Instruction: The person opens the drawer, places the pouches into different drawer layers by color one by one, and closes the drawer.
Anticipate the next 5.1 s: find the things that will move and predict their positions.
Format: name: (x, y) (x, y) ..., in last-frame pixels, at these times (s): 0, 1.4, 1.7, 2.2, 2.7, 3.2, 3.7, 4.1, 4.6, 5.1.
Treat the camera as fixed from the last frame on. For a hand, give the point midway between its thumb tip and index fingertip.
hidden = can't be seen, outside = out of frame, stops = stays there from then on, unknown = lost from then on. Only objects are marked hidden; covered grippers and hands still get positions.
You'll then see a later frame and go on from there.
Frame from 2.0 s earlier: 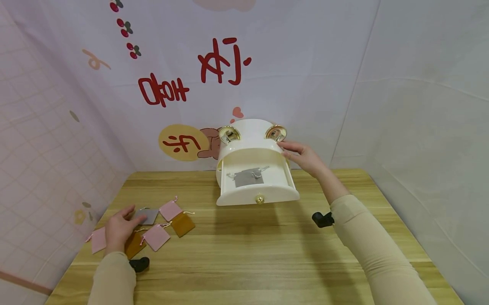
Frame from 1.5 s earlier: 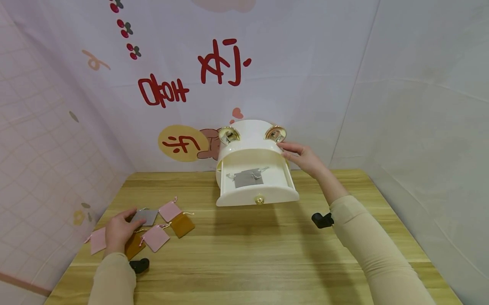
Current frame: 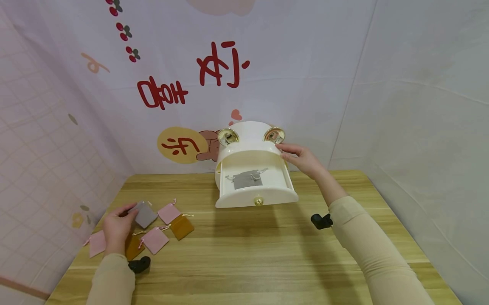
gray drawstring pouch: (145, 215) (180, 191) (191, 187) (203, 179) (222, 170) (245, 167) (262, 165) (264, 164) (260, 178) (260, 178)
left hand: (134, 208) (175, 180) (186, 175) (200, 164) (222, 154) (246, 148) (263, 148) (264, 148) (259, 147) (259, 152)

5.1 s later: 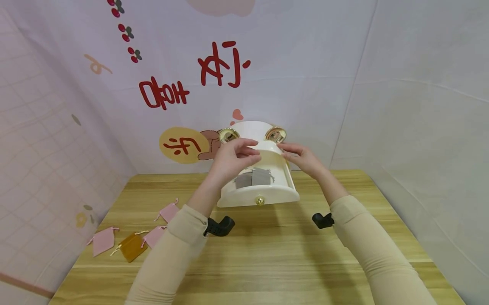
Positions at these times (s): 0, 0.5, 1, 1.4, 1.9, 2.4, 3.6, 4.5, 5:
gray drawstring pouch: (261, 177) (261, 177) (261, 177) (261, 177) (261, 177) (261, 177) (259, 164) hidden hidden
white arched drawer with gold knob: (258, 186) (258, 186) (258, 186) (258, 186) (258, 186) (258, 186) (255, 174) (254, 163) (253, 162)
left hand: (260, 151) (259, 165) (257, 189) (256, 203) (257, 212) (260, 210) (257, 190) (255, 172) (254, 170)

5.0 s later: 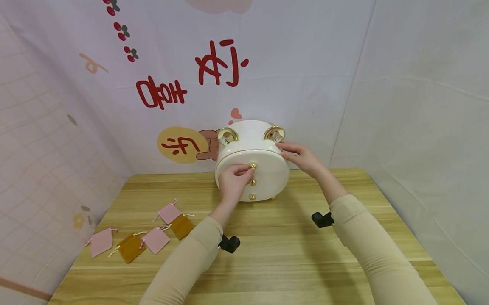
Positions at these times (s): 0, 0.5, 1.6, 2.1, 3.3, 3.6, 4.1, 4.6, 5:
white rectangular drawer with gold knob: (254, 180) (254, 180) (254, 180) (253, 180) (253, 181) (253, 182) (254, 185) (254, 189) (254, 192)
left hand: (253, 169) (253, 168) (252, 185) (254, 184) (256, 185) (256, 187) (257, 194) (256, 203) (257, 210)

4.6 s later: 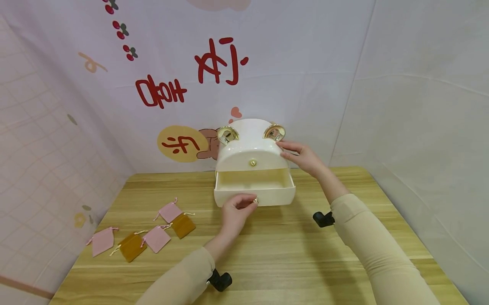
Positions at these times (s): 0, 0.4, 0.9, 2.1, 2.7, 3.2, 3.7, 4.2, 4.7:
white rectangular drawer with gold knob: (254, 188) (254, 191) (255, 193) (256, 197) stops
left hand: (257, 202) (257, 209) (258, 214) (259, 221) (261, 223) (253, 228) (237, 239) (214, 237) (184, 222)

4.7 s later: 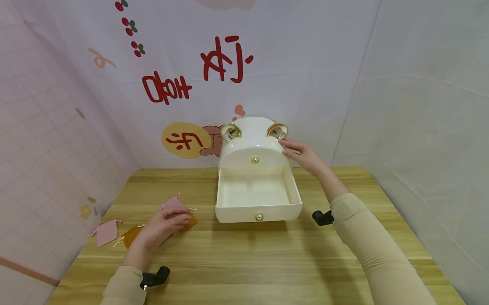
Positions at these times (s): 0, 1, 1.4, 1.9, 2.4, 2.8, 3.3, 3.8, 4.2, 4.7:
pink drawstring pouch: (160, 232) (160, 232) (160, 232) (161, 232) (159, 230) (159, 223) (163, 210) (184, 194) (213, 185) (245, 172)
left hand: (186, 217) (153, 219) (156, 224) (158, 226) (157, 221) (154, 213) (158, 196) (180, 181) (212, 169) (246, 156)

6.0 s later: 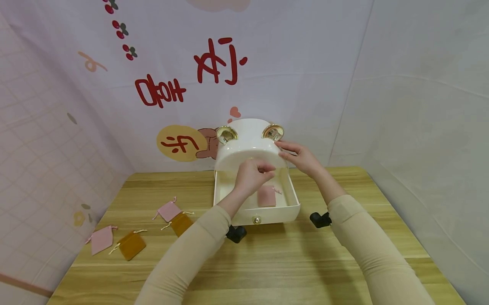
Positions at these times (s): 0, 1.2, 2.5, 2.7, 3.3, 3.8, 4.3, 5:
left hand: (275, 172) (243, 168) (180, 177) (172, 179) (160, 188) (157, 194) (161, 202) (164, 207)

